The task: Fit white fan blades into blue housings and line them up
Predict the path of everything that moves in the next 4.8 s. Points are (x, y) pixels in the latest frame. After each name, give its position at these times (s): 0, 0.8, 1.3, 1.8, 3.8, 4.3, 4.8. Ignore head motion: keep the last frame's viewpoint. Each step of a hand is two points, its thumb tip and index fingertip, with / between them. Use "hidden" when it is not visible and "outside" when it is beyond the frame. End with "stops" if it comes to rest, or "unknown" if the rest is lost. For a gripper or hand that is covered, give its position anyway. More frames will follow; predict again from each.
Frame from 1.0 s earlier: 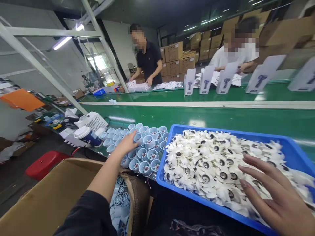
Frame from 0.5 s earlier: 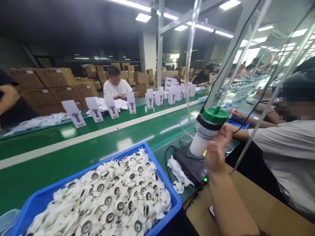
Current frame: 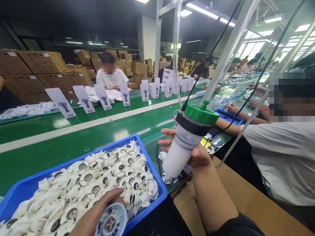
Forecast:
light blue fan housing: (111, 222) (114, 230) (122, 224) outside (69, 158) (93, 151) (93, 151)
white dispenser with green cap: (186, 141) (140, 158) (149, 147) (170, 155) hidden hidden (181, 138)
left hand: (122, 235)/(124, 191) (132, 229)/(125, 215) (135, 235)/(129, 199) outside/(50, 229) (85, 156)/(83, 147) outside outside/(33, 221)

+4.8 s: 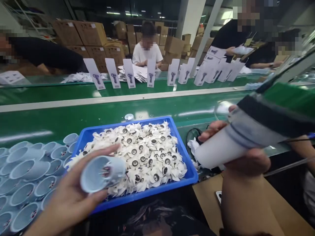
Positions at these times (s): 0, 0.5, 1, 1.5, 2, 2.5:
white dispenser with green cap: (251, 128) (204, 133) (204, 128) (218, 130) stops
light blue fan housing: (102, 174) (163, 186) (166, 181) (105, 170) (94, 175) (94, 193)
left hand: (108, 183)/(109, 155) (181, 196)/(171, 177) (177, 196)/(170, 165) (125, 169)/(117, 156) (120, 175)/(106, 160) (112, 194)/(111, 171)

